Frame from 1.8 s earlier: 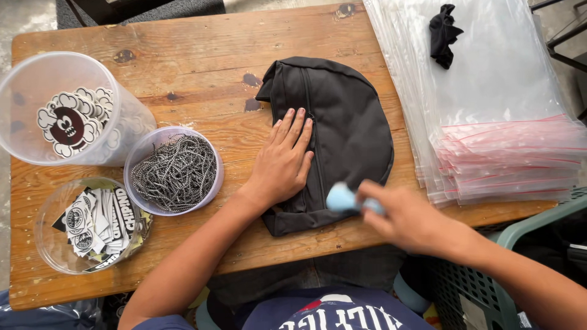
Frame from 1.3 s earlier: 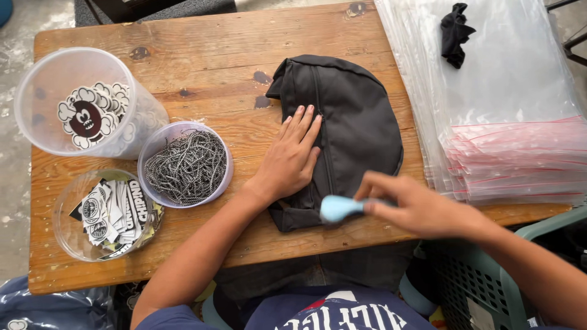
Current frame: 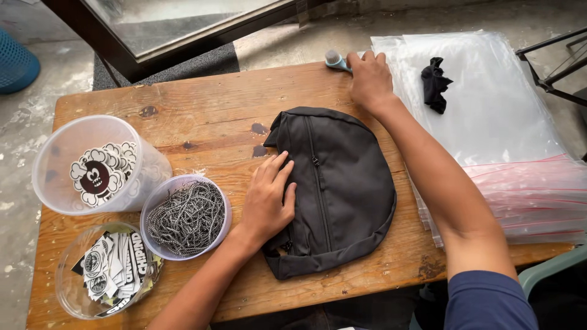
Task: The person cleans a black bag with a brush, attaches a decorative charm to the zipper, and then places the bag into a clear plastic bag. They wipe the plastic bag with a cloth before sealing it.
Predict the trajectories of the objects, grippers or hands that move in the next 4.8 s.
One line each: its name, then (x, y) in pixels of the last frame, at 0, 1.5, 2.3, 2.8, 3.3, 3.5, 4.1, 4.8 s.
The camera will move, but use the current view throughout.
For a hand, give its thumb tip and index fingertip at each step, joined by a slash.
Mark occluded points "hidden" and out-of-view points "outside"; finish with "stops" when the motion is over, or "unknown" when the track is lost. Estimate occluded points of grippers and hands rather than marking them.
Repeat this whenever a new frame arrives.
skull and crossbones charm: (94, 177) (94, 177) (94, 177) (94, 177) (95, 158) (58, 170) (310, 191) (336, 213)
small metal ball chain: hidden hidden (140, 218) (54, 165) (49, 154) (48, 148) (338, 159) (360, 203)
left hand: (293, 185)/(293, 163) (295, 235)/(299, 230) (78, 254)/(90, 247) (5, 214)/(16, 204) (11, 205)/(21, 197) (6, 215)/outside (311, 178)/(310, 164) (337, 201)/(339, 191)
right hand: (359, 78)/(352, 68) (362, 159)/(384, 165) (183, 202)/(189, 195) (91, 140)/(80, 131) (110, 173)/(105, 154) (66, 159)/(72, 148) (370, 172)/(357, 165) (369, 196)/(359, 199)

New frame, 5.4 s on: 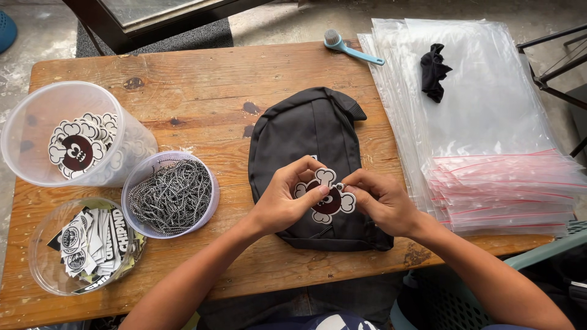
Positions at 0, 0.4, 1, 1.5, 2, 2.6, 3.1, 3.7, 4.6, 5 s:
skull and crossbones charm: (326, 197) (327, 197) (327, 200) (329, 203) (326, 197) (329, 201) (341, 200) (346, 211) (321, 195) (323, 198)
small metal ball chain: (341, 189) (344, 190) (344, 192) (345, 195) (345, 186) (361, 194) (363, 211) (361, 215) hidden hidden
left hand: (327, 185)/(332, 176) (330, 186)/(334, 177) (332, 190)/(338, 181) (335, 193)/(339, 185) (331, 189)/(335, 174) (332, 189)/(337, 180) (347, 208)/(364, 170) (361, 208)/(367, 199) (367, 205)/(375, 206) (376, 203)/(381, 202)
right hand: (349, 187)/(336, 191) (351, 188)/(337, 187) (349, 190)/(341, 201) (346, 191)/(343, 200) (355, 184)/(344, 175) (376, 183)/(371, 183) (367, 193)/(363, 190) (369, 220)/(376, 219) (376, 235)/(379, 220) (394, 210)/(391, 208)

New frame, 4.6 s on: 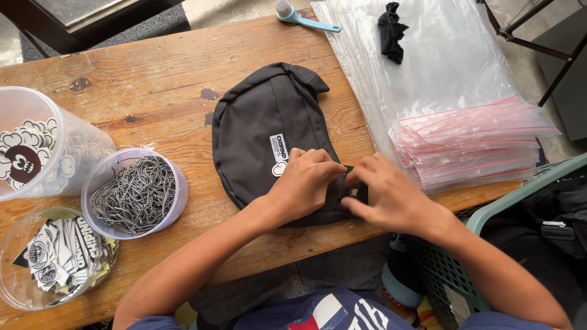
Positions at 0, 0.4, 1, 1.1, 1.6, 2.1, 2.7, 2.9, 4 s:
skull and crossbones charm: (287, 171) (289, 173) (291, 169) (288, 169) (287, 173) (287, 174) (288, 174) (288, 173) (313, 180)
left hand: (334, 173)/(343, 174) (343, 171)/(348, 169) (347, 168)/(349, 169) (347, 169)/(348, 170) (349, 174)/(346, 176) (350, 178)/(352, 181) (351, 178)/(353, 177) (349, 175)/(353, 174) (310, 172)/(335, 148)
right hand: (347, 202)/(348, 187) (362, 175)/(359, 174) (366, 168)/(360, 167) (365, 170)/(359, 167) (361, 170)/(357, 167) (358, 162)/(355, 159) (355, 185)/(357, 184) (353, 186)/(350, 181) (359, 172)/(360, 179)

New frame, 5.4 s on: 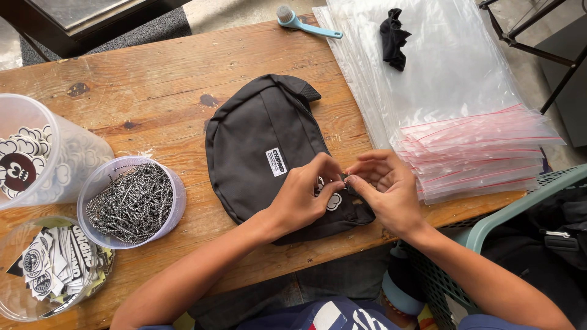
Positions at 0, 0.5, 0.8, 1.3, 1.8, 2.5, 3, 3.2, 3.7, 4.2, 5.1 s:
left hand: (341, 184)/(341, 174) (341, 183)/(335, 167) (339, 186)/(337, 170) (340, 187)/(334, 170) (341, 189)/(332, 172) (331, 189)/(335, 174) (335, 179)/(338, 181) (335, 180)/(334, 182) (332, 179)/(332, 185) (336, 182)/(341, 182) (334, 181)/(334, 186)
right hand: (350, 179)/(359, 157) (346, 185)/(355, 168) (344, 184)/(352, 170) (343, 184)/(344, 173) (343, 183)/(338, 176) (341, 181)/(344, 181) (341, 182)/(345, 182) (345, 182)/(347, 181) (344, 184)/(345, 185) (347, 181)/(342, 186) (345, 182)/(340, 186)

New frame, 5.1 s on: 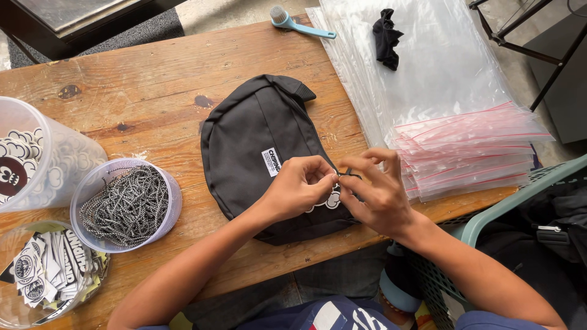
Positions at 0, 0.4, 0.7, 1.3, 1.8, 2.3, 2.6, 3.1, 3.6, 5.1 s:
black fabric bag: (270, 159) (270, 159) (270, 159) (270, 159) (270, 159) (270, 159) (270, 159) (270, 159) (270, 159) (371, 171)
skull and crossbones charm: (326, 194) (329, 192) (328, 192) (330, 191) (332, 192) (333, 192) (333, 191) (333, 194) (323, 188) (320, 179)
small metal ball chain: (338, 177) (338, 177) (340, 178) (341, 176) (340, 172) (340, 173) (340, 173) (339, 177) (342, 190) (308, 207)
left hand: (333, 179)/(333, 184) (330, 178)/(329, 184) (337, 180)/(333, 181) (335, 176)/(336, 179) (336, 168)/(338, 169) (332, 176)/(332, 173) (334, 170)/(337, 169) (323, 181)/(331, 179) (321, 178)/(322, 172) (274, 186)/(264, 177)
right hand: (344, 179)/(339, 184) (345, 178)/(343, 182) (345, 179)/(344, 181) (348, 176)/(348, 177) (347, 170)/(345, 174) (346, 174)/(340, 177) (346, 172)/(345, 174) (344, 176)/(339, 181) (328, 202)/(329, 170) (456, 173)/(452, 147)

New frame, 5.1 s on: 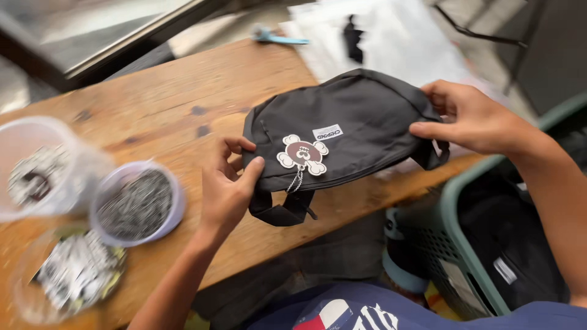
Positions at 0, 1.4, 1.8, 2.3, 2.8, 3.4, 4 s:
black fabric bag: (341, 136) (515, 210) (515, 210) (515, 210) hidden hidden hidden
skull and crossbones charm: (303, 154) (497, 256) (497, 256) (497, 256) hidden hidden hidden
small metal ball chain: (296, 181) (477, 251) (477, 251) (477, 251) hidden hidden hidden
small black cloth: (353, 39) (353, 39) (349, 35) (384, 58) (267, 146) (256, 238) (251, 242)
clear plastic zip bag: (394, 60) (394, 60) (394, 60) (392, 64) (260, 139) (254, 138) (254, 138)
left hand: (261, 159)/(251, 152) (375, 124)/(383, 109) (363, 119)/(382, 112) (344, 120)/(350, 122) (256, 186)/(256, 181) (222, 147)/(225, 132) (211, 148)/(223, 132)
right hand: (413, 128)/(408, 108) (399, 92)/(403, 80) (343, 50)/(349, 43) (386, 65)/(387, 33) (280, 154)/(267, 141) (268, 232)/(258, 232) (265, 242)/(254, 242)

